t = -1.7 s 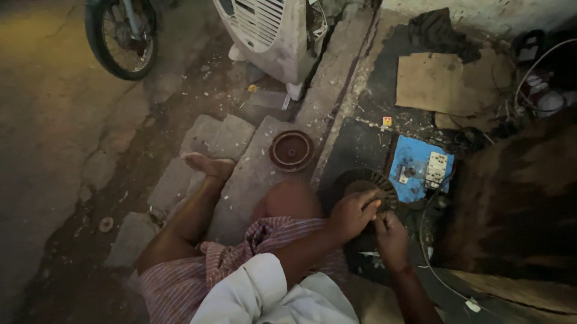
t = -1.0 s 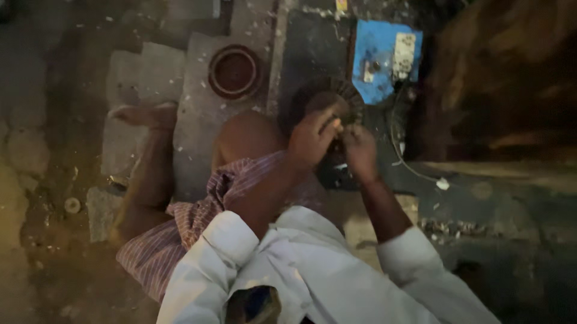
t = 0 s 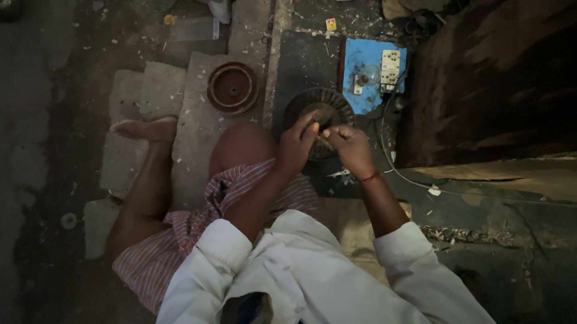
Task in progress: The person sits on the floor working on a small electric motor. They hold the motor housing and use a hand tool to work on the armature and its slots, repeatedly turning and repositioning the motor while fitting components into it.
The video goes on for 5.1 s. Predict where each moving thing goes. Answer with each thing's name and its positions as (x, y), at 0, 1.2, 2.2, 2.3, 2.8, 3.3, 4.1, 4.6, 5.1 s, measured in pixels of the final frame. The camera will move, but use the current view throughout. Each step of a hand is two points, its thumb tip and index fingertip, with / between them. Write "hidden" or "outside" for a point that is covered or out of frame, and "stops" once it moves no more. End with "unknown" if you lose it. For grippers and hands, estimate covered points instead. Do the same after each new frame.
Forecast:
left hand: (315, 126)/(315, 112) (322, 132)/(321, 115) (323, 130)/(321, 115) (325, 132)/(323, 117) stops
right hand: (326, 132)/(325, 138) (328, 144)/(323, 143) (328, 142)/(327, 142) (329, 141)/(328, 144) (331, 145)/(326, 143) stops

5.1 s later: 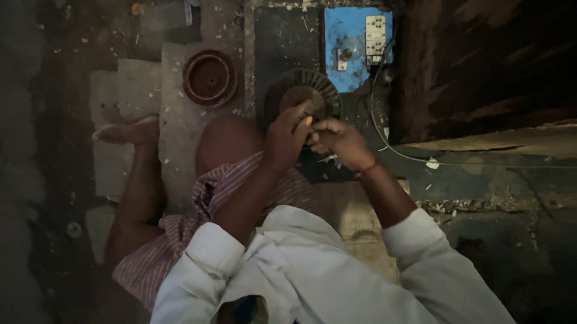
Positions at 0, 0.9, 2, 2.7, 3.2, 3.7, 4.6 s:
left hand: (309, 120)/(307, 104) (316, 110)/(311, 95) (318, 110)/(312, 96) (314, 109)/(308, 95) stops
right hand: (316, 134)/(311, 132) (321, 136)/(321, 123) (325, 134)/(315, 124) (326, 132)/(326, 128) (324, 133)/(322, 130) stops

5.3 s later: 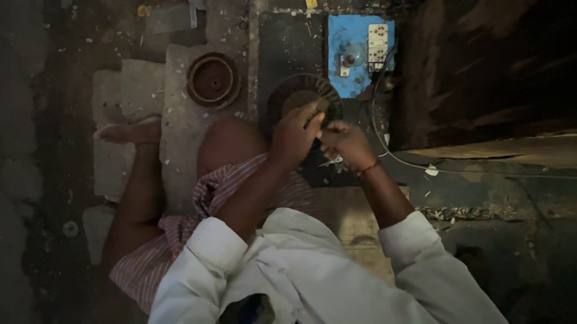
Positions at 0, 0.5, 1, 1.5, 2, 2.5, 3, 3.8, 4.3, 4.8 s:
right hand: (319, 133)/(320, 137) (318, 135)/(316, 137) (317, 137)/(321, 130) (317, 134)/(320, 130) (316, 130)/(310, 137) (318, 134)/(314, 139) (321, 143)/(327, 139) (315, 134)/(322, 132) (320, 140)/(326, 135) (324, 141)/(331, 135)

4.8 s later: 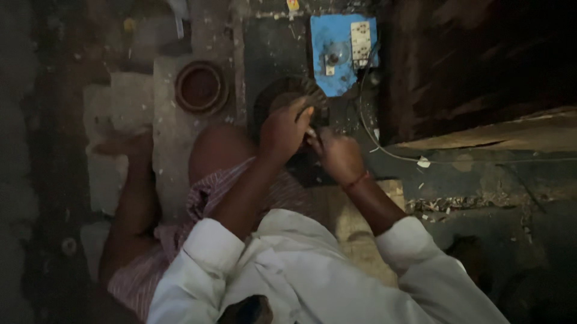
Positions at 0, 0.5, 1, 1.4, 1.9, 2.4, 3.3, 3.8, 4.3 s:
left hand: (309, 109)/(304, 97) (308, 112)/(303, 100) (300, 121)/(298, 107) (301, 122)/(298, 110) (302, 121)/(299, 109) (308, 117)/(303, 103) (309, 116)/(303, 104) (302, 116)/(297, 104) (300, 118)/(295, 105)
right hand: (312, 140)/(319, 133) (306, 135)/(312, 133) (300, 131)/(298, 139) (305, 133)/(299, 142) (303, 134)/(298, 139) (304, 140)/(306, 137) (304, 136)/(310, 134) (300, 133)/(298, 136) (302, 130)/(299, 137)

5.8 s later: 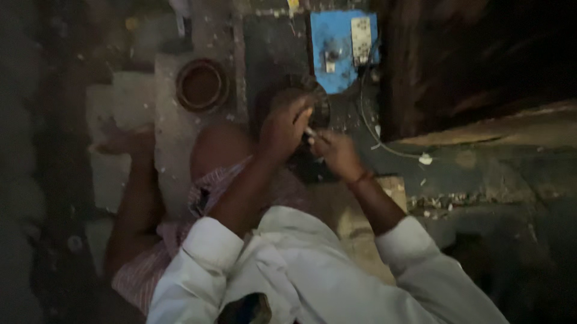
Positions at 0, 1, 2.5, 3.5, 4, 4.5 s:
slender metal hand tool: (313, 134) (311, 130) (305, 137) (304, 125) (310, 135) (310, 137)
left hand: (307, 110)/(304, 98) (306, 112)/(305, 99) (295, 115)/(294, 102) (301, 101)/(296, 88) (310, 104)/(308, 92) (308, 105)/(308, 94)
right hand: (312, 137)/(311, 137) (302, 132)/(303, 137) (299, 124)/(295, 135) (302, 124)/(299, 126) (308, 127)/(304, 134) (306, 120)/(301, 127)

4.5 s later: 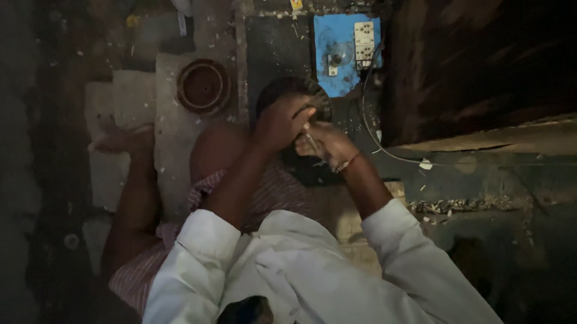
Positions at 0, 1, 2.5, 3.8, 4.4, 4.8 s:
slender metal hand tool: (312, 141) (309, 138) (307, 140) (293, 144) stops
left hand: (311, 110)/(311, 98) (306, 108)/(310, 96) (293, 117)/(295, 106) (288, 117)/(285, 105) (287, 119)/(285, 106) (286, 121)/(284, 109)
right hand: (308, 124)/(303, 131) (304, 121)/(298, 128) (303, 126)/(298, 133) (290, 134)/(285, 140) (298, 145)/(293, 150) (296, 140)/(289, 147)

